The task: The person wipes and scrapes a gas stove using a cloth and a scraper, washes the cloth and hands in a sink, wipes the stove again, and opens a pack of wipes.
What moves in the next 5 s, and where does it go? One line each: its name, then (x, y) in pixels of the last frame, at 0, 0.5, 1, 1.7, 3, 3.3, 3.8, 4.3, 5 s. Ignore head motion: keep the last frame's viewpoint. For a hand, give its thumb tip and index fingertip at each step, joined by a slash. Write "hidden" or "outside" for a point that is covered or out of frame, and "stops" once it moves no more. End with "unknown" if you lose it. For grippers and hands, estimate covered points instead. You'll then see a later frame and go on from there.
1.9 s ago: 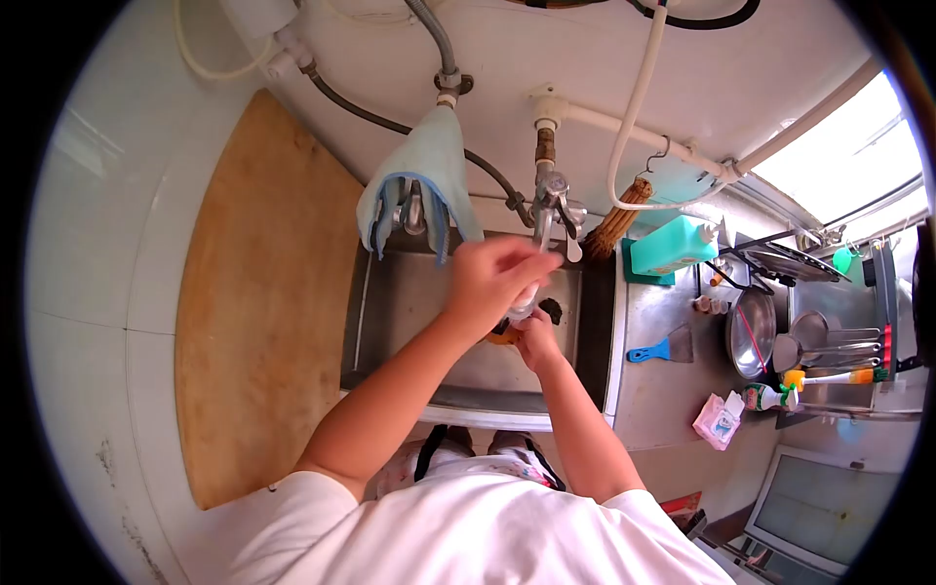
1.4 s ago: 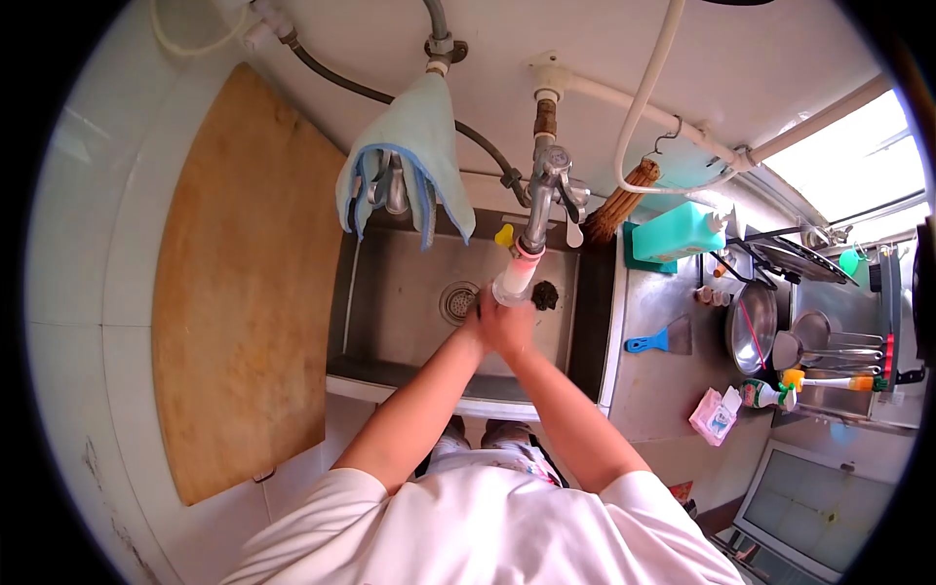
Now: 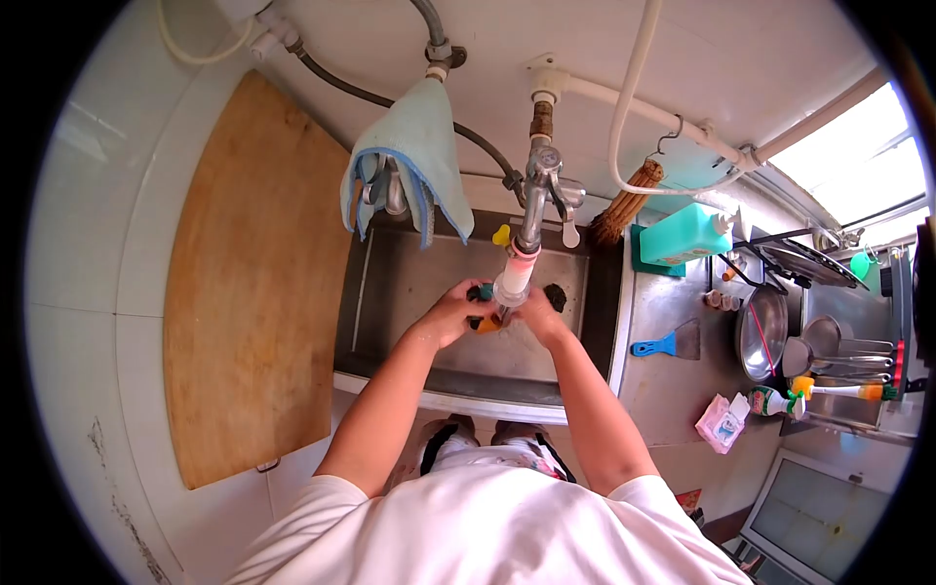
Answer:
orange and teal patterned cloth: (486, 309) (492, 312) (496, 321) (502, 334) (494, 316) (533, 316) (552, 342) (571, 323) hidden
left hand: (490, 294)/(490, 282) (468, 290)/(492, 298) (507, 292)/(519, 300) (506, 292)/(513, 299) (568, 216)/(571, 190) (496, 302)/(494, 284) (547, 356)/(542, 346) (559, 329)/(524, 305) (585, 390)/(559, 360)
right hand: (509, 278)/(502, 279) (505, 299)/(511, 295) (466, 309)/(485, 299) (515, 274)/(518, 287) (506, 298)/(512, 292) (535, 295)/(539, 302) (550, 318)/(526, 313) (555, 321)/(551, 309) (542, 355)/(547, 357)

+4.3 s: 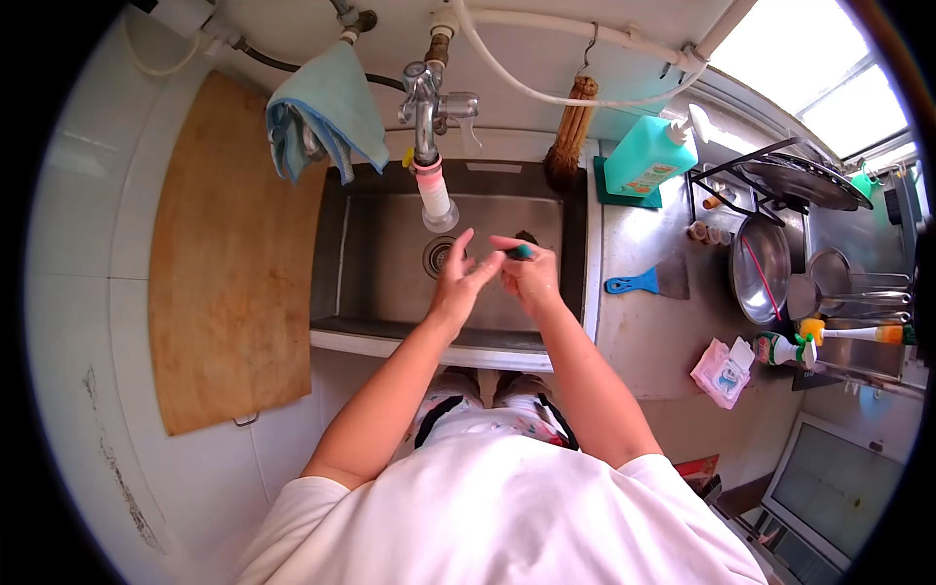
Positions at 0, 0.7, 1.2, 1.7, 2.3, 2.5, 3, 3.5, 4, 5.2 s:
orange and teal patterned cloth: (519, 253) hidden hidden (520, 283) (503, 295) (489, 299) (528, 331) (704, 458) (775, 476) (866, 391)
left hand: (498, 255)/(471, 240) (549, 329)/(522, 300) (538, 328)/(512, 300) (525, 301)/(523, 261) (507, 302)/(514, 267) (499, 292)/(484, 285) (547, 334)/(554, 301) (738, 479)/(739, 462) (810, 479)/(816, 466) (883, 404)/(887, 403)
right hand: (501, 251)/(496, 240) (509, 298)/(517, 301) (503, 293)/(511, 295) (513, 259)/(502, 273) (529, 256)/(511, 249) (530, 271)/(536, 269) (565, 341)/(557, 323) (734, 488)/(732, 479) (794, 506)/(792, 500) (876, 400)/(879, 403)

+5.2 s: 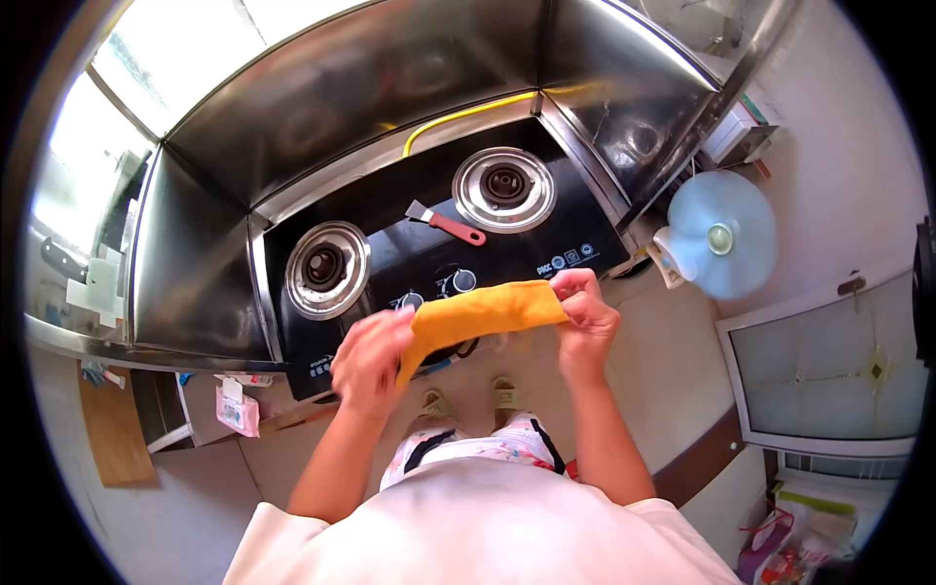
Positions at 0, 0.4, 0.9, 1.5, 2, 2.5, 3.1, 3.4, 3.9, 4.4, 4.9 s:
orange and teal patterned cloth: (480, 313) (483, 296) (496, 294) (555, 266) stops
left hand: (418, 334)/(403, 329) (419, 291)/(432, 288) (456, 277)/(455, 265) (498, 304)/(487, 278) (304, 410)/(302, 406) (248, 435)/(244, 427) (240, 437)/(232, 431) (246, 432)/(239, 421) (281, 413)/(278, 403) (331, 402)/(318, 377) (316, 416)/(304, 395)
right hand: (537, 308)/(549, 309) (546, 284)/(542, 283) (518, 293)/(515, 255) (497, 286)/(487, 268) (297, 414)/(283, 406) (263, 439)/(246, 424) (256, 433)/(238, 418) (255, 428)/(235, 411) (290, 404)/(283, 396) (345, 384)/(329, 350) (321, 397)/(310, 388)

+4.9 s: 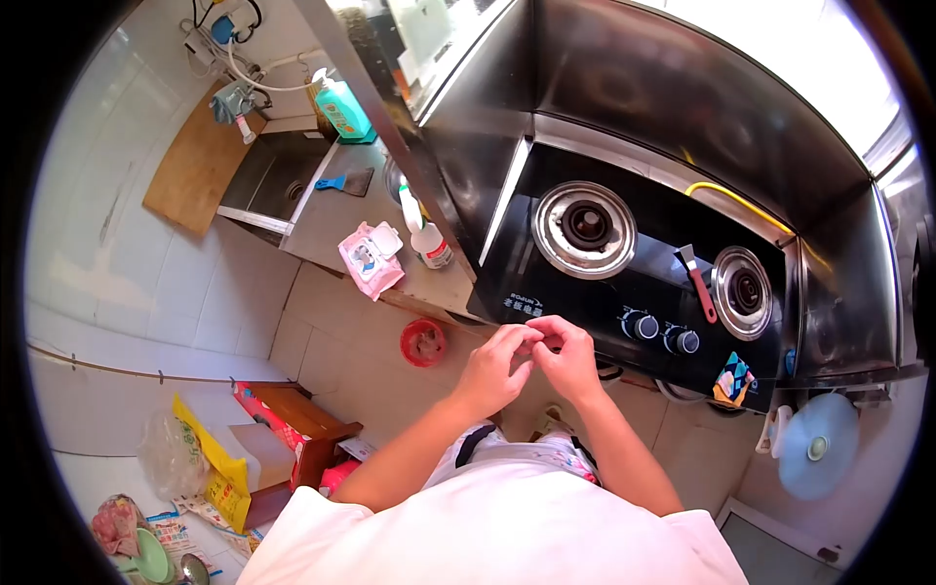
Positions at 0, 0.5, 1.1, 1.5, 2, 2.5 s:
left hand: (532, 364)/(537, 337) (540, 353)/(552, 329) (646, 409)/(650, 395) (473, 334)/(471, 331) (365, 262)/(367, 262) (370, 265)/(371, 266)
right hand: (537, 345)/(529, 328) (560, 340)/(579, 299) (636, 394)/(653, 355) (497, 360)/(491, 345) (369, 284)/(380, 269) (385, 274)/(404, 254)

